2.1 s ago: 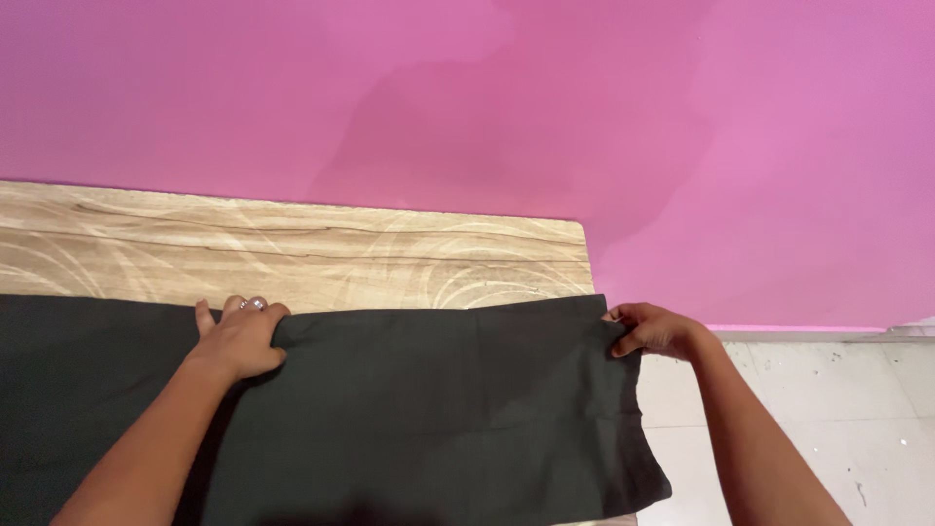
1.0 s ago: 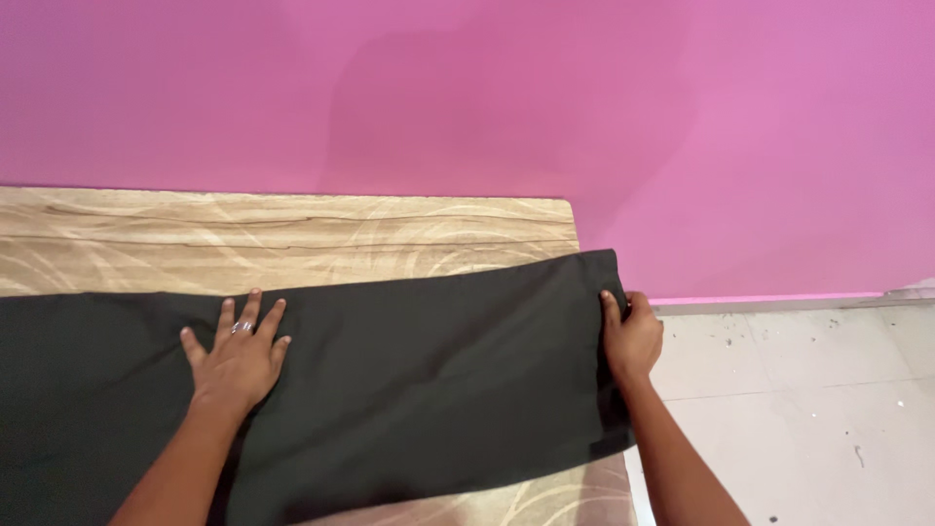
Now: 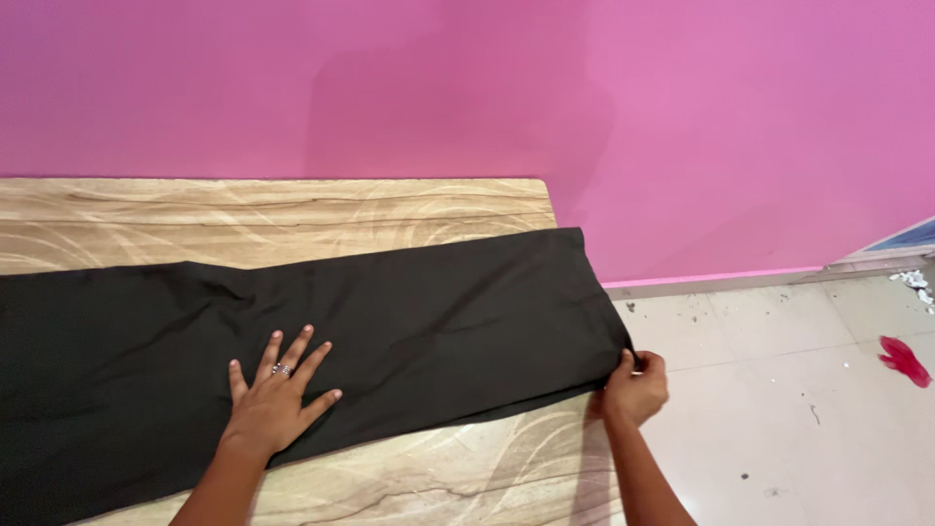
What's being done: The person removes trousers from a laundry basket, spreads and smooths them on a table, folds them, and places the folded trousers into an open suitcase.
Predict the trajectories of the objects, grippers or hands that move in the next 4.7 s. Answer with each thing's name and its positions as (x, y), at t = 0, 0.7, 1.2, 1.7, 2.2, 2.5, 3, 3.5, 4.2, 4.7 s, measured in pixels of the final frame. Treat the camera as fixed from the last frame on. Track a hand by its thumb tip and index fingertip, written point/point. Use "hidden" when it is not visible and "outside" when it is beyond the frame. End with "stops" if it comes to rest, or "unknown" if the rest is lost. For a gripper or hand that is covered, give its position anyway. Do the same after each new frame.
dark grey trousers: (256, 351) (254, 359) (224, 357) (196, 365) (129, 369) (131, 362) (165, 361) (194, 386) (156, 369) (133, 373)
left hand: (341, 395)/(326, 345) (232, 374)/(201, 342) (197, 395)/(166, 354) (171, 384)/(149, 345) (252, 342)/(257, 297) (255, 331)/(254, 279) (291, 338)/(298, 290) (235, 340)/(247, 296) (92, 328)/(53, 282) outside
right hand: (627, 351)/(637, 357) (521, 348)/(531, 312) (376, 337)/(389, 298) (254, 367)/(274, 324) (260, 363)/(275, 326) (260, 360)/(275, 325) (264, 362)/(277, 326) (261, 361)/(276, 323) (260, 362)/(275, 322) (265, 364)/(283, 323)

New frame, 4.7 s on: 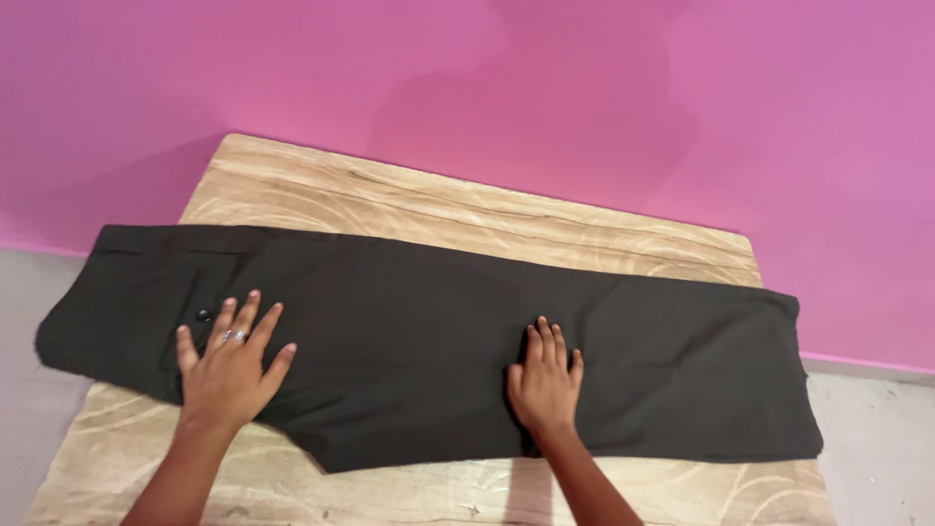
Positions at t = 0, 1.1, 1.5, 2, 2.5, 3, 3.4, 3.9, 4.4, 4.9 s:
dark grey trousers: (416, 351) (467, 355) (468, 356) (464, 357) (510, 353) (550, 362) (563, 364) (548, 359) (550, 368) (537, 362)
left hand: (290, 348)/(275, 303) (149, 344)/(39, 395) (123, 332)/(106, 334) (119, 329)/(93, 308) (322, 336)/(307, 286) (404, 358)/(400, 337) (365, 357)/(342, 303) (363, 356)/(335, 293) (391, 281)/(374, 266) (382, 281)/(390, 246)
right hand: (521, 363)/(536, 327) (380, 375)/(391, 333) (381, 376)/(392, 334) (380, 375)/(390, 334) (402, 358)/(416, 322) (474, 322)/(467, 325) (475, 305)/(470, 288) (405, 305)/(443, 264) (420, 304)/(446, 295) (388, 327)/(410, 286)

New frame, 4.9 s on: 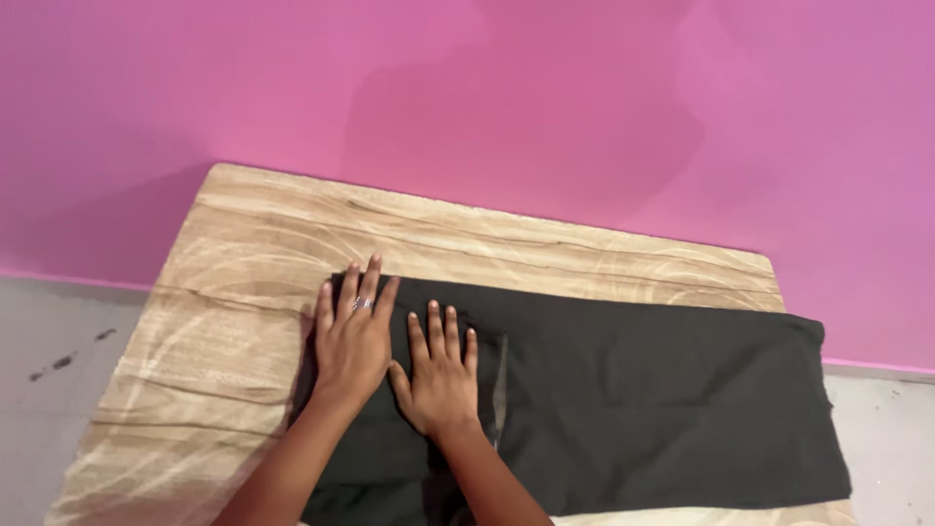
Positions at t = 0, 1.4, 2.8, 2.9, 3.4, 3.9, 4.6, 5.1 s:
dark grey trousers: (555, 402) (546, 400) (551, 390) (560, 398) (569, 398) (537, 391) (578, 398) (585, 393)
left hand: (385, 314)/(392, 276) (318, 362)/(323, 350) (460, 424)/(443, 365) (473, 438)/(455, 368) (417, 372)/(415, 337) (453, 379)/(424, 324) (424, 321)/(421, 290) (436, 284)/(422, 286)
right hand: (393, 367)/(416, 319) (425, 375)/(471, 332) (483, 370)/(463, 374) (488, 380)/(478, 369) (499, 349)/(512, 349) (548, 345)/(563, 343) (478, 356)/(514, 313) (478, 358)/(511, 313)

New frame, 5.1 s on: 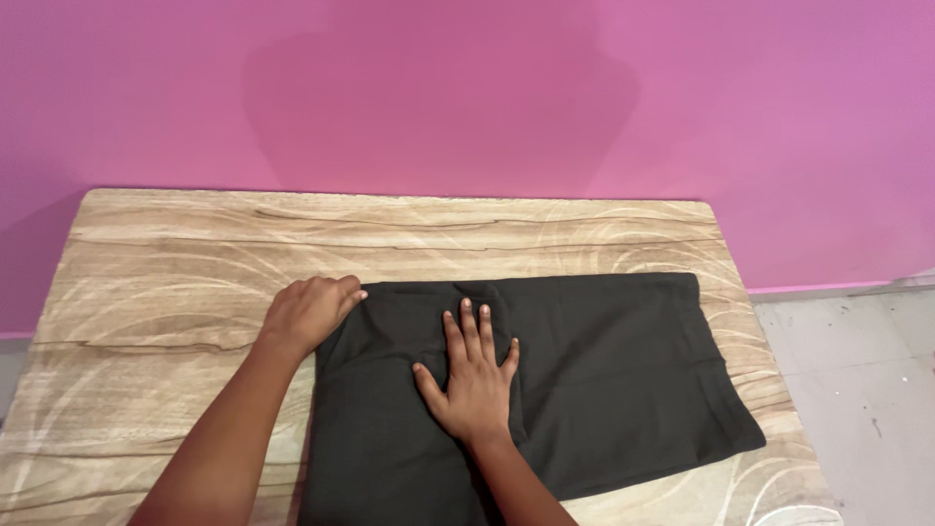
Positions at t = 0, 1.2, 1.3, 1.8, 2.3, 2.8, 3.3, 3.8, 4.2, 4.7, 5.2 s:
dark grey trousers: (533, 387) (521, 375) (508, 368) (519, 361) (524, 367) (497, 390) (484, 363) (495, 362) (504, 372) (515, 376) (512, 371)
left hand: (363, 295)/(349, 298) (354, 424)/(295, 373) (355, 417)/(298, 366) (364, 420)/(282, 345) (373, 426)/(307, 340) (369, 428)/(339, 356) (365, 420)/(334, 352) (372, 478)/(362, 397) outside/(378, 436) (374, 479)/(390, 467) (366, 504)/(377, 461)
right hand: (416, 368)/(448, 314) (410, 358)/(433, 307) (387, 331)/(403, 297) (320, 299)/(326, 297) (330, 287)/(335, 287) (457, 326)/(469, 274) (484, 379)/(495, 328) (478, 445)/(483, 375) (497, 481)/(479, 413) (509, 449)/(468, 424) (505, 459)/(485, 407)

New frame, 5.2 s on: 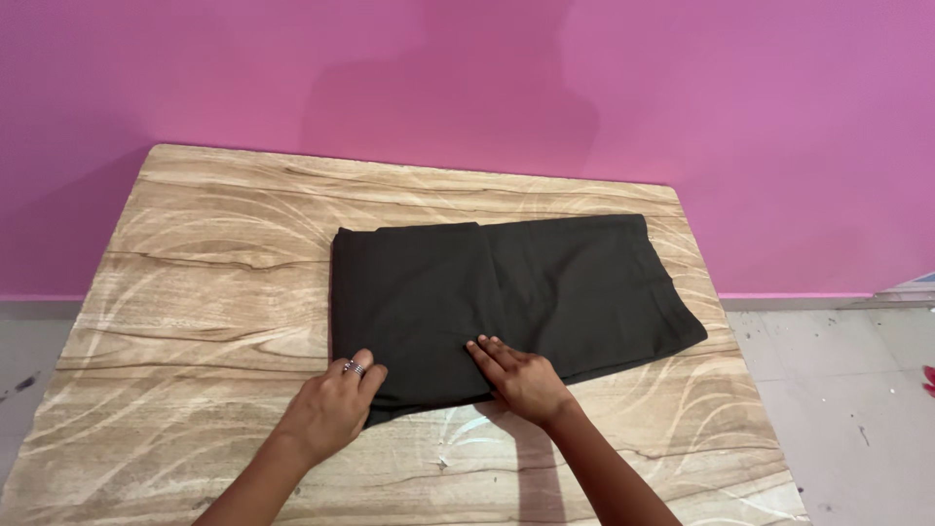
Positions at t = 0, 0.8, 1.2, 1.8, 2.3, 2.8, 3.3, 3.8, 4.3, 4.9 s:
dark grey trousers: (494, 307) (487, 302) (485, 298) (481, 296) (477, 301) (400, 295) (414, 322) (418, 313) (416, 319) (416, 289)
left hand: (368, 398)/(379, 367) (342, 417)/(357, 400) (426, 398)/(435, 333) (423, 404)/(427, 337) (359, 320)/(334, 312) (340, 271)/(334, 232) (381, 316)/(358, 277) (408, 343)/(372, 291) (347, 348)/(310, 315) (411, 296)/(397, 253)
right hand: (487, 385)/(471, 339) (478, 388)/(458, 347) (468, 403)/(467, 337) (456, 338)/(488, 306) (446, 340)/(485, 309) (407, 311)/(390, 314) (467, 317)/(452, 305) (428, 336)/(450, 295) (429, 338)/(460, 292) (442, 307)/(449, 289)

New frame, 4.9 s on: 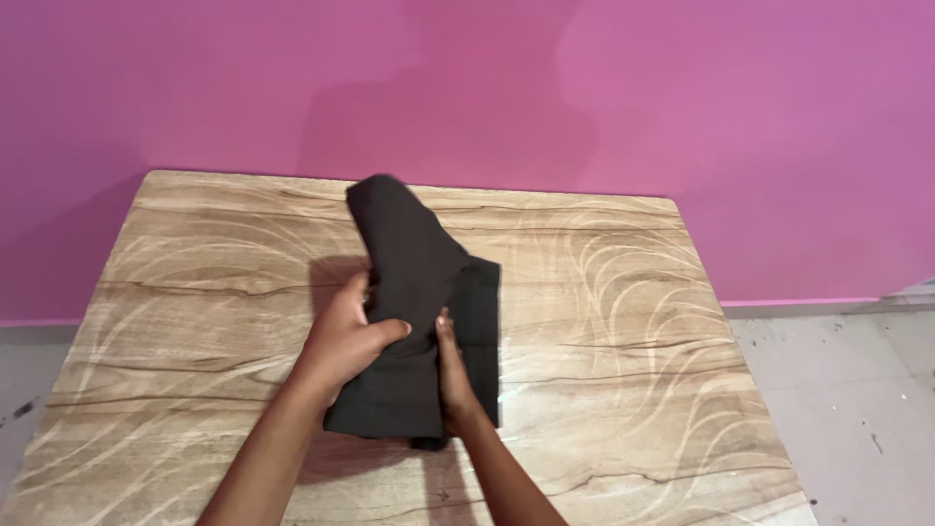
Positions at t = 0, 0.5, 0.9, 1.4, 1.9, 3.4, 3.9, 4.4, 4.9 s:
dark grey trousers: (412, 310) (484, 338) (481, 339) (437, 330) (414, 358) (411, 351) (414, 348) (411, 356) (411, 370)
left hand: (406, 321)/(392, 276) (446, 340)/(414, 304) (462, 401)/(420, 313) (442, 354)/(399, 299) (408, 354)/(391, 296) (417, 415)/(404, 330) (404, 442)/(408, 364) (395, 442)/(408, 364) (404, 353)/(397, 300)
right hand: (439, 327)/(446, 306) (563, 325)/(523, 315) (528, 355)/(536, 348) (480, 332)/(493, 302) (438, 351)/(462, 315) (415, 361)/(454, 318) (416, 400)/(445, 342) (398, 417)/(444, 352) (424, 344)/(450, 300)

